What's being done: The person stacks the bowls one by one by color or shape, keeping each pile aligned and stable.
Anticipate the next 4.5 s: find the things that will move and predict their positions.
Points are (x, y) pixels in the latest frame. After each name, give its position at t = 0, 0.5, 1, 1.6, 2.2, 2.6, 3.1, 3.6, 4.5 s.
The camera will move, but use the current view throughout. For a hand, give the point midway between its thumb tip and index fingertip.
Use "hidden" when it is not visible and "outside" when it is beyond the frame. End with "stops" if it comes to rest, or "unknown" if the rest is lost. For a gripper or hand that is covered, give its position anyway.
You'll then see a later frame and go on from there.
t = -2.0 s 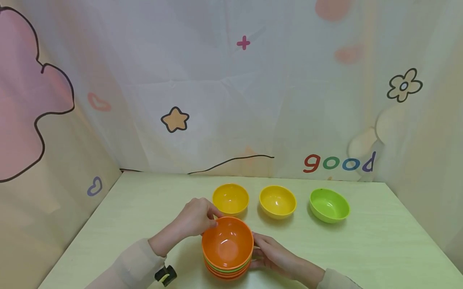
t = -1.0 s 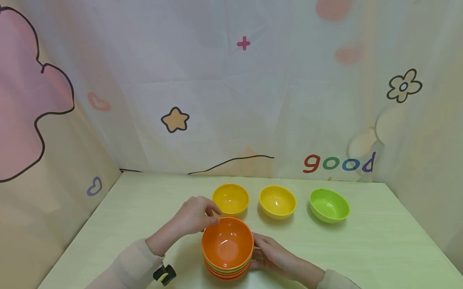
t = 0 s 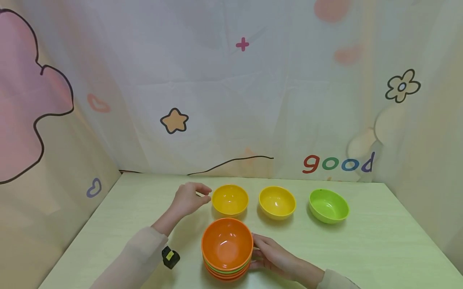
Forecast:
yellow plastic bowl: (230, 201) (230, 201) (230, 201) (230, 201) (230, 201) (230, 201) (231, 201) (227, 200) (221, 201)

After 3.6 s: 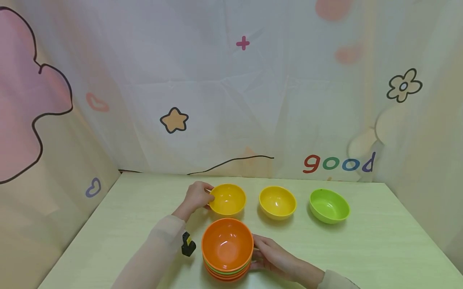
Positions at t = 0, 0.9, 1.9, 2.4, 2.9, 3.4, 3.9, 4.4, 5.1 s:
yellow plastic bowl: (227, 200) (221, 201) (215, 194) (219, 199) (222, 212) (225, 224) (226, 233) (227, 236) (227, 240)
left hand: (217, 191) (212, 191) (209, 183) (213, 185) (217, 195) (219, 204) (219, 211) (220, 213) (220, 216)

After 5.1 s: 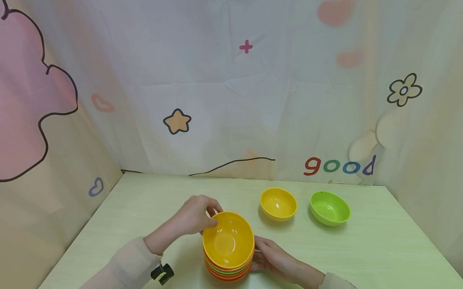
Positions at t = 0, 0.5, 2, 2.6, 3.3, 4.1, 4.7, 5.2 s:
left hand: (222, 216) (223, 216) (223, 215) (223, 215) (215, 211) (212, 219) (213, 226) (214, 229)

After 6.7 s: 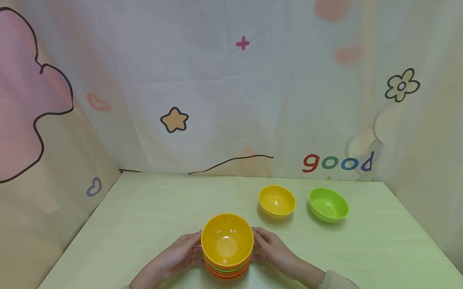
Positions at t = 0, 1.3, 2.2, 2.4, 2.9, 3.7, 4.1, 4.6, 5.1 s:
right hand: (247, 225) (268, 203) (283, 182) (286, 182) (286, 185) (285, 190) (285, 192) stops

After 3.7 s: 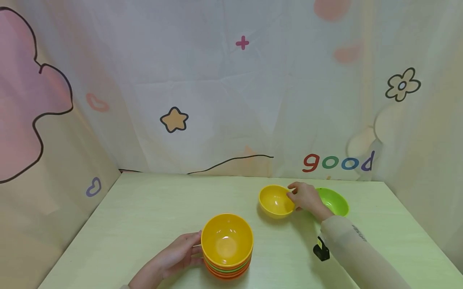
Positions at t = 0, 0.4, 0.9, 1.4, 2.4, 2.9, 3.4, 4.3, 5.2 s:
yellow plastic bowl: (277, 201) (277, 201) (278, 201) (278, 201) (277, 201) (277, 200) (272, 200) (264, 199) (247, 211)
right hand: (285, 189) (286, 192) (287, 194) (287, 194) (287, 192) (286, 190) (279, 189) (270, 185) (253, 193)

